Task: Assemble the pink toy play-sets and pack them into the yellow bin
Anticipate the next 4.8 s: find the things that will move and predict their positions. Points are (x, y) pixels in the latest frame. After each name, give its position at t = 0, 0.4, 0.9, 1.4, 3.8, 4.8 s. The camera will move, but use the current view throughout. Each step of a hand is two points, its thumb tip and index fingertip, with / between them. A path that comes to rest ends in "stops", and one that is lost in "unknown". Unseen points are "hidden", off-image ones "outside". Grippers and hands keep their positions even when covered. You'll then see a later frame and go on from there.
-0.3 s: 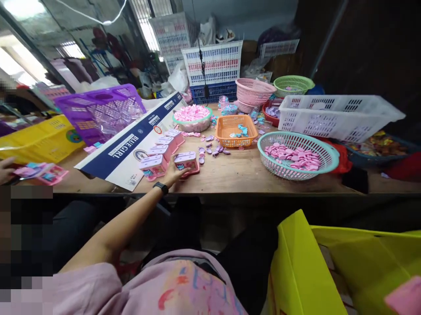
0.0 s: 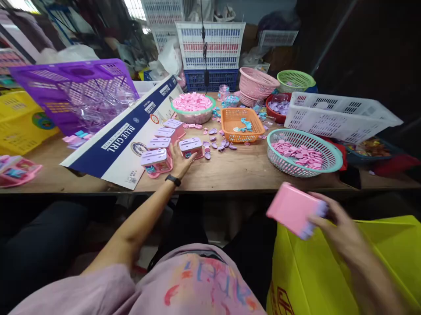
pink toy play-set with lilac base: (191, 148) (194, 127) stops
pink toy play-set with lilac base: hidden (203, 175) (200, 172) (194, 147) hidden (190, 136)
left hand: (196, 155)/(183, 143) (199, 177)/(198, 162) (196, 178)/(198, 167) (191, 152)/(196, 146) unknown

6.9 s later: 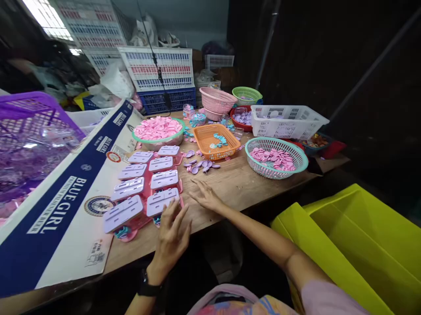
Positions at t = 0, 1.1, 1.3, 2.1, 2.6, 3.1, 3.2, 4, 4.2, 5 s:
left hand: (187, 221)/(189, 205) (213, 211)/(213, 196) (214, 212)/(214, 198) (218, 219)/(218, 204) (128, 198)/(128, 188) (140, 165)/(137, 163) (142, 168)/(139, 165) (134, 160)/(136, 161) (135, 161)/(137, 156) (128, 168)/(134, 168)
right hand: (189, 193)/(190, 179) (234, 191)/(230, 191) (233, 192)/(231, 193) (233, 194)/(232, 193) (232, 196)/(230, 194) (194, 162)/(190, 160) (179, 151)/(176, 150) (157, 137)/(154, 138) (156, 134)/(153, 135) (150, 135)/(153, 137)

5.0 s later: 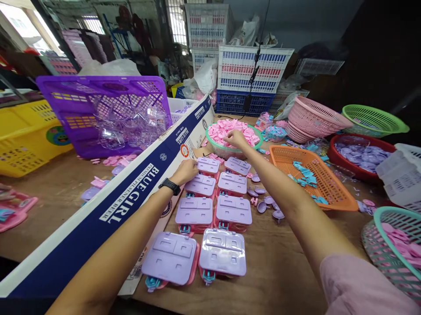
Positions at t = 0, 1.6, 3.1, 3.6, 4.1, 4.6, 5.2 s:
small pink plastic piece: hidden hidden hidden (214, 144) (203, 160) (198, 169) (197, 175)
right hand: (226, 139)/(229, 143) (218, 155)/(218, 155) (237, 130)/(239, 127) (217, 142)/(222, 136) (201, 162)/(200, 162) (197, 177)/(202, 179) (196, 176)/(205, 181)

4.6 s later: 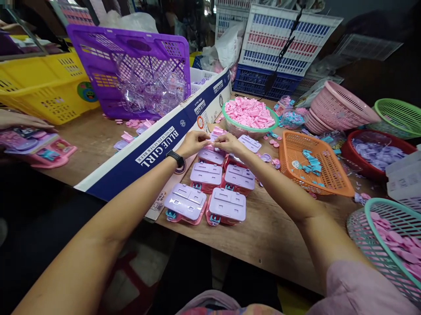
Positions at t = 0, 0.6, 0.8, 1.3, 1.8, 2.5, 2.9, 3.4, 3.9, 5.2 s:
small pink plastic piece: hidden hidden hidden (219, 154) (205, 157) (203, 161) (204, 165) stops
small pink plastic piece: hidden hidden hidden hidden hidden hidden hidden hidden (222, 130) (189, 179)
left hand: (212, 143)/(212, 142) (211, 145)/(203, 140) (216, 145)/(213, 142) (218, 158)/(218, 156) (199, 158)/(199, 160) (206, 166)/(196, 161) (205, 155)/(202, 148) (217, 147)/(218, 144) (233, 139)/(229, 135) (187, 197)/(192, 178)
right hand: (211, 145)/(215, 148) (210, 144)/(218, 151) (223, 131)/(219, 147) (215, 144)/(218, 158) (208, 159)/(213, 167) (202, 162)/(205, 166) (258, 123)/(255, 124) (254, 118)/(252, 118) (238, 128)/(240, 132) (190, 186)/(189, 182)

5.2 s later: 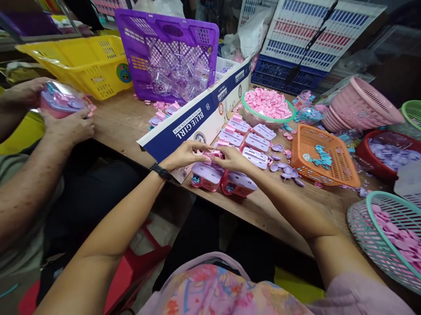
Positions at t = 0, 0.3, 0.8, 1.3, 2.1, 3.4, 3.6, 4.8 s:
small pink plastic piece: (209, 155) (211, 156) (218, 148) (204, 163) stops
small pink plastic piece: hidden hidden hidden (242, 138) (265, 123) (266, 122) (265, 122) hidden
left hand: (212, 162)/(215, 150) (211, 157)/(212, 152) (219, 152)/(220, 146) (244, 143)/(251, 135) (262, 127)/(263, 122) (252, 129)/(261, 127) (253, 129)/(262, 128) (271, 120)/(267, 121)
right hand: (211, 158)/(210, 156) (210, 160)/(212, 160) (221, 143)/(220, 150) (240, 134)/(240, 140) (263, 112)/(264, 126) (266, 123)/(267, 131) (267, 123)/(266, 131) (269, 124)/(272, 130)

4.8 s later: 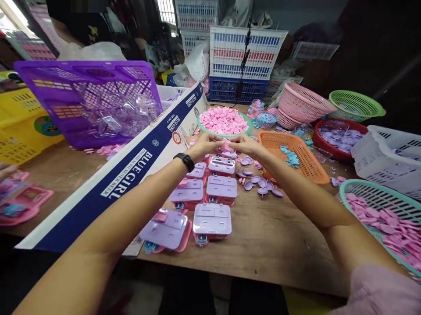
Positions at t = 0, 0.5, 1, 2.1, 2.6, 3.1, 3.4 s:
small pink plastic piece: (226, 143) (220, 151) (218, 152) hidden (219, 157) stops
left hand: (226, 143)/(223, 144) (209, 160)/(217, 158) (205, 168)/(215, 164) (215, 176)/(216, 178) (199, 188)/(217, 181) (199, 187)/(214, 183) (204, 186)/(213, 184)
right hand: (225, 147)/(231, 151) (224, 155)/(229, 158) (223, 157)/(228, 160) (223, 169)/(231, 176) (217, 174)/(220, 178) (239, 134)/(239, 139) (241, 128)/(240, 127)

